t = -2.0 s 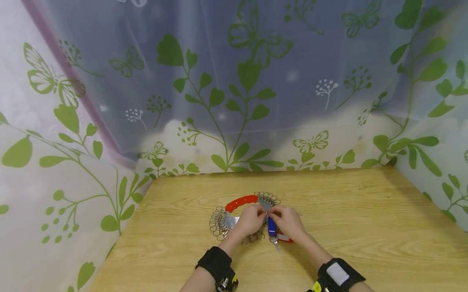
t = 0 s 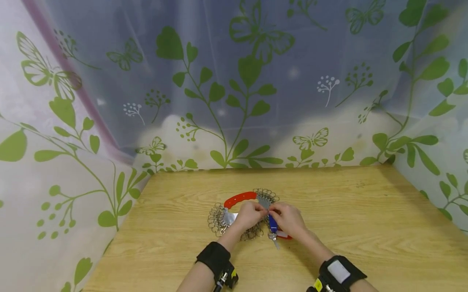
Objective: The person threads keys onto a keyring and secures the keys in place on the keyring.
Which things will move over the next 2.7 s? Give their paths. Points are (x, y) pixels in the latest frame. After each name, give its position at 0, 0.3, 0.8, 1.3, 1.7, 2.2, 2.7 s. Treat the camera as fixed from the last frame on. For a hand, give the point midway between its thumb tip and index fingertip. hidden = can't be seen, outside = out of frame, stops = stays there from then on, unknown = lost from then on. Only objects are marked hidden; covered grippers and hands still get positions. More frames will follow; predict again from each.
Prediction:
blue key tag with key: (273, 225) (274, 223) (274, 224) (275, 231) (274, 238) (269, 247) (263, 248)
right hand: (267, 208) (268, 206) (267, 208) (268, 215) (268, 222) (265, 231) (265, 236)

